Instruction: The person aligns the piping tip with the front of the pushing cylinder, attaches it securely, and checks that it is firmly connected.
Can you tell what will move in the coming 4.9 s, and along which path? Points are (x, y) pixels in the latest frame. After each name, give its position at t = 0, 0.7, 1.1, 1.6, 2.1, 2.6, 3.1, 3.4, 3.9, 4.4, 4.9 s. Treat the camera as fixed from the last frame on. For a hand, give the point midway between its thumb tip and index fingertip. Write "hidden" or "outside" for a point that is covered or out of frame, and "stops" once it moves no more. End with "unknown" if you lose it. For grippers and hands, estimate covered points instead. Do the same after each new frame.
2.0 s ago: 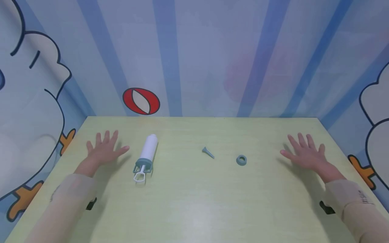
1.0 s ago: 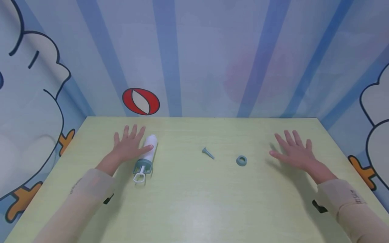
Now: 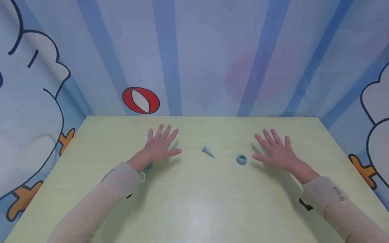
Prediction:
slender teal piping tip: (208, 152) (208, 152) (208, 152) (208, 152) (208, 152) (208, 150) (208, 149) (210, 148) (213, 147) (216, 149) (219, 150)
teal coupler ring: (241, 159) (241, 159) (241, 159) (241, 159) (241, 159) (241, 159) (241, 158) (239, 156) (236, 151) (232, 149) (228, 151)
left hand: (180, 138) (197, 140) (203, 141) (206, 145) (204, 147) (205, 144) (204, 143) (205, 142) (207, 143) (210, 145) (213, 147)

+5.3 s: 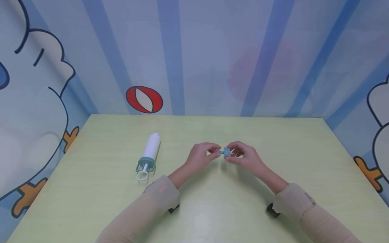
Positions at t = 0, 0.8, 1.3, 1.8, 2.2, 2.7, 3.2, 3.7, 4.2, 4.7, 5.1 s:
slender teal piping tip: (223, 153) (229, 154) (228, 155) (228, 159) (227, 160) (226, 158) stops
teal coupler ring: (227, 153) (224, 153) (223, 155) (220, 159) (219, 160) (219, 158) stops
left hand: (218, 149) (219, 150) (218, 152) (217, 155) (216, 155) (212, 153) (190, 147) (170, 139) (162, 139) (161, 140) (168, 140)
right hand: (223, 150) (221, 151) (220, 153) (217, 156) (215, 157) (215, 156) (215, 155) stops

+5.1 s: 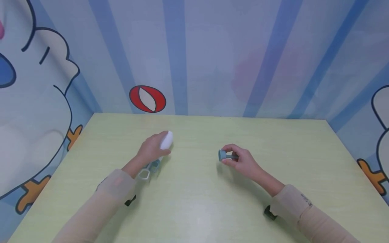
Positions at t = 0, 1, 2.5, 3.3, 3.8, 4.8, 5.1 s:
white piping cylinder with plunger: (157, 153) (174, 166) (186, 172) stops
slender teal piping tip: (229, 157) (227, 155) (221, 161) stops
teal coupler ring: (222, 155) (220, 155) (214, 162) stops
left hand: (171, 140) (189, 156) (201, 165) stops
right hand: (219, 153) (217, 153) (211, 160) stops

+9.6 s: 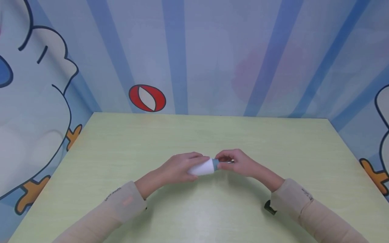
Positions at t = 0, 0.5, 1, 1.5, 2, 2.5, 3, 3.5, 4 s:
white piping cylinder with plunger: (187, 171) (187, 170) (188, 171) (189, 175) (189, 179) (179, 168) (167, 156) (160, 146) (158, 144)
slender teal piping tip: (225, 163) (225, 163) (225, 163) (226, 168) (226, 175) (215, 166) (199, 156) (190, 147) (187, 145)
teal coupler ring: (216, 164) (216, 164) (216, 164) (218, 168) (218, 175) (207, 166) (193, 155) (184, 147) (181, 145)
left hand: (202, 165) (202, 165) (202, 165) (204, 168) (203, 173) (193, 165) (180, 153) (173, 146) (172, 143)
right hand: (213, 160) (213, 161) (213, 162) (215, 166) (214, 172) (205, 164) (192, 154) (184, 146) (181, 143)

